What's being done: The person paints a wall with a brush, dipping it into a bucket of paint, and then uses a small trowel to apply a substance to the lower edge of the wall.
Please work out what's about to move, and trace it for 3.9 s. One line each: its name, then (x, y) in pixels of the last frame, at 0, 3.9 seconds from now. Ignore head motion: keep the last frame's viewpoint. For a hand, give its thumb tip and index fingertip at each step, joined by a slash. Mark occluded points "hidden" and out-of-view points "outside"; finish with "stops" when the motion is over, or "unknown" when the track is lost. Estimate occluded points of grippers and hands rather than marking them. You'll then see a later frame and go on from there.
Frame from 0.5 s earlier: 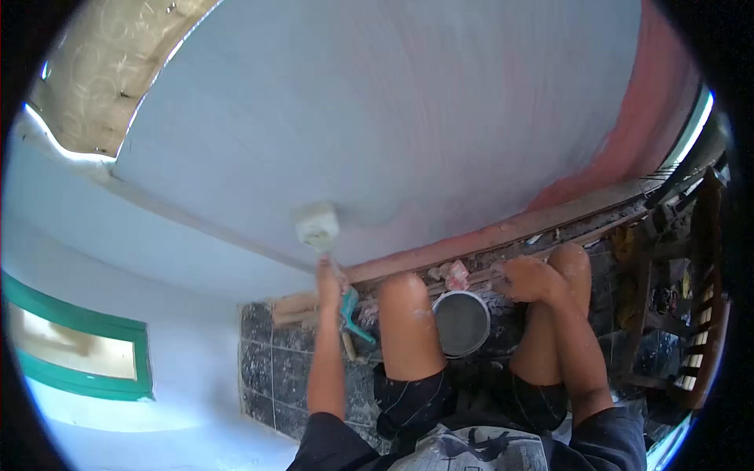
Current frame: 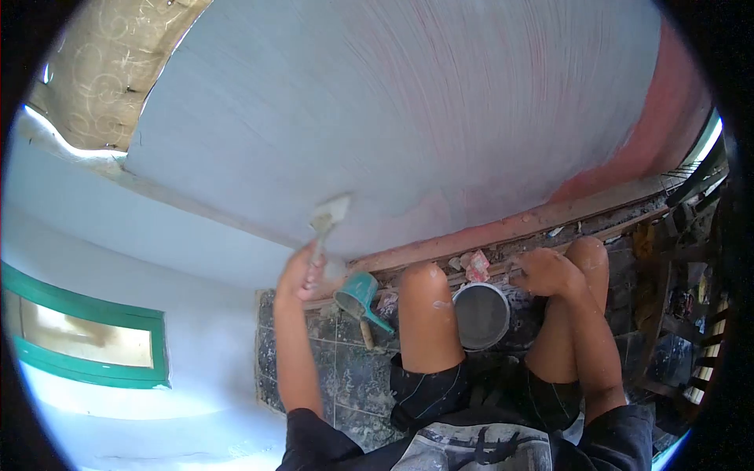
left hand: (313, 240)/(320, 255) (320, 366)/(304, 341)
right hand: (514, 279)/(517, 266) (489, 292)/(500, 276)

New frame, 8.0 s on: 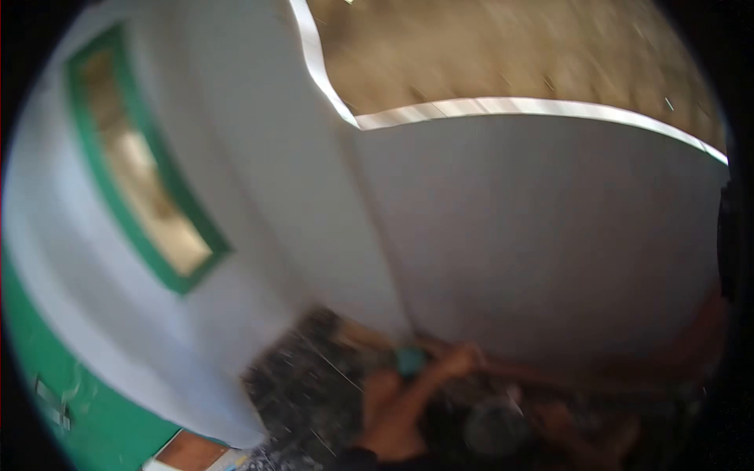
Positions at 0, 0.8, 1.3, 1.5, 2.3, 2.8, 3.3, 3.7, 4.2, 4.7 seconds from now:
wide paint brush: hidden hidden hidden (515, 408) (512, 435) (512, 430) stops
right hand: (527, 423)/(532, 411) (493, 427)/(498, 428) unknown

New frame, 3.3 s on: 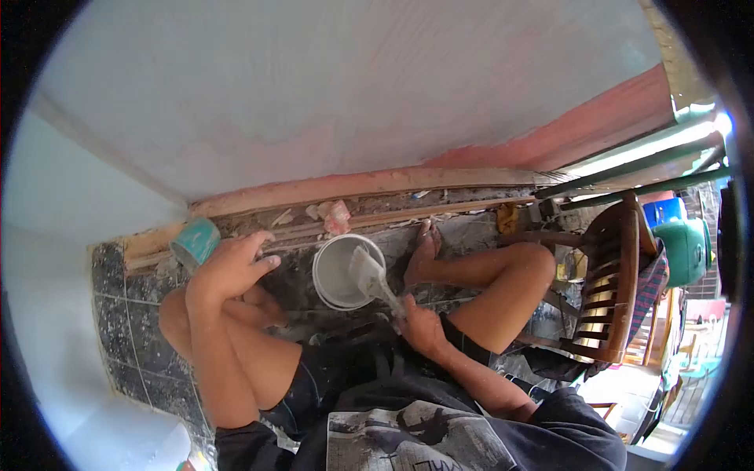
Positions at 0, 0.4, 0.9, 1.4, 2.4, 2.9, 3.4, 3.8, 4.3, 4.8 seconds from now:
wide paint brush: (370, 277) (370, 280) (371, 281) (371, 281) (368, 286) (363, 300) (370, 300) stops
right hand: (398, 316)/(409, 304) (397, 317)/(407, 304) (398, 318)/(407, 301) (397, 318)/(407, 301) (396, 312)/(398, 317) (385, 326)/(386, 331) (390, 322)/(385, 326) stops

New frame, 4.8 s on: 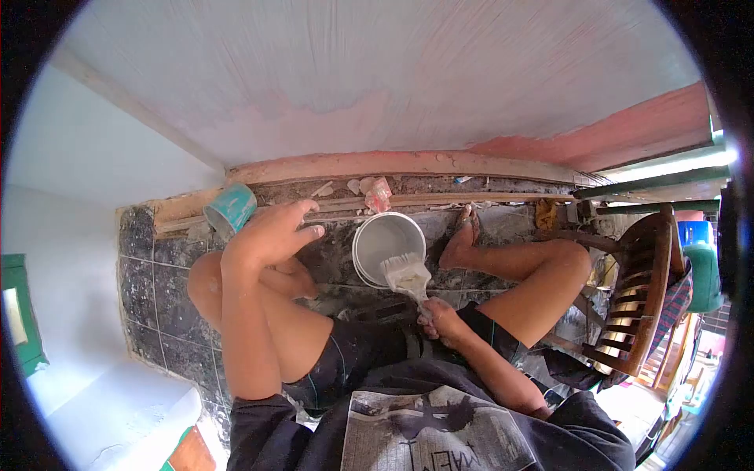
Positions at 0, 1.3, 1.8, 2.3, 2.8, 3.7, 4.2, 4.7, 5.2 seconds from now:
wide paint brush: (409, 279) (377, 141) (377, 117) (372, 137) (372, 123) (377, 131) (353, 159) (366, 152) (450, 28)
left hand: (318, 232)/(312, 210) (311, 232)/(304, 211) (309, 233)/(302, 205) (304, 232)/(299, 206) (304, 235)/(299, 208) (298, 241)/(293, 210) (279, 240)/(272, 213) (297, 237)/(290, 209) (315, 236)/(309, 204)
right hand: (424, 301)/(420, 309) (382, 158)/(376, 173) (384, 152)/(376, 166) (377, 146)/(370, 152) (377, 152)/(368, 164) (385, 167)/(377, 175) (356, 164)/(353, 168) (370, 162)/(365, 165) (467, 95)/(440, 98)

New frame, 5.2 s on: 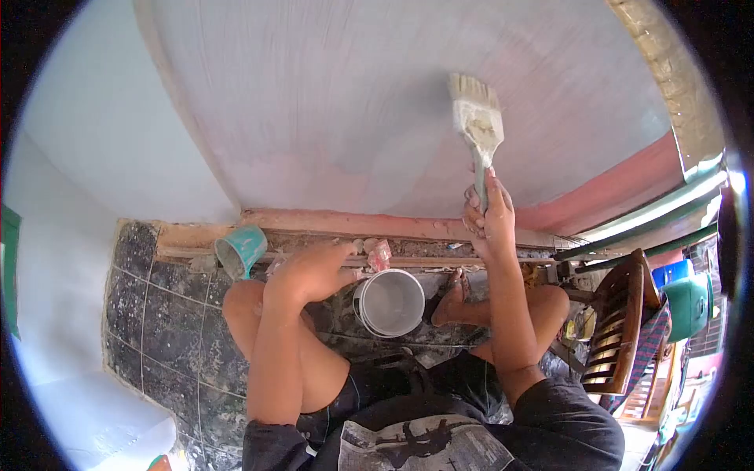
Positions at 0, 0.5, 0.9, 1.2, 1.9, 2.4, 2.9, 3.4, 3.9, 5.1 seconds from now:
wide paint brush: (479, 124) (394, 218) (488, 125) (506, 101) (408, 160) (355, 214) (374, 151) (338, 228) (353, 189) (343, 222)
left hand: (357, 273)/(350, 248) (338, 276)/(329, 253) (340, 278)/(332, 259) (342, 277)/(334, 258) (330, 280)/(322, 260) (318, 274)/(309, 255) (322, 274)/(311, 255) (310, 272)/(301, 255) stops
right hand: (487, 174)/(465, 174) (397, 229)/(387, 237) (506, 165)/(483, 168) (505, 146)/(481, 150) (424, 179)/(411, 195) (354, 233)/(351, 243) (374, 192)/(360, 210) (339, 235)/(332, 248) (349, 219)/(337, 233) (347, 229)/(343, 238)

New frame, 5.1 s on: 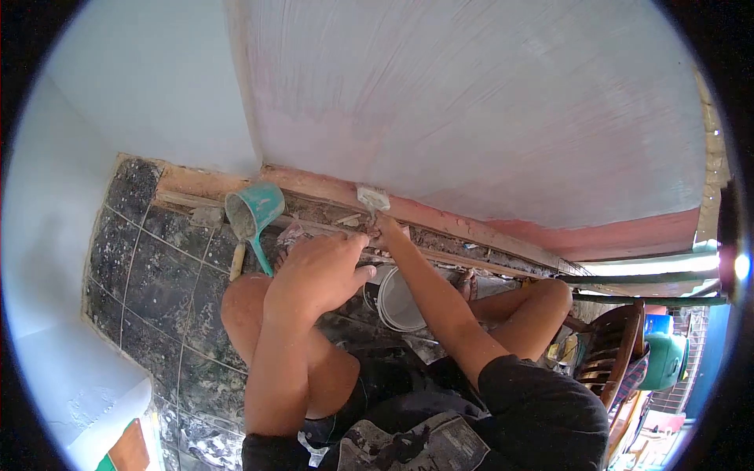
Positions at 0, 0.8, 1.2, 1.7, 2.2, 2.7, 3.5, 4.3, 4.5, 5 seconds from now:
wide paint brush: (373, 200) (389, 202) (379, 195) (435, 159) (689, 121) (458, 171) (601, 120) (613, 105) hidden hidden
left hand: (370, 271)/(357, 245) (376, 271)/(363, 242) (369, 265)/(356, 239) (380, 266)/(367, 241) (389, 267)/(381, 240) (392, 276)/(381, 253) (378, 279)/(366, 256) (392, 280)/(381, 251) (392, 279)/(380, 254) (383, 282)/(372, 254)
right hand: (376, 209)/(369, 217) (393, 219)/(383, 229) (379, 200)/(374, 206) (444, 185)/(430, 199) (673, 169)/(642, 162) (450, 202)/(433, 211) (580, 171)/(556, 171) (610, 153)/(598, 150) unknown

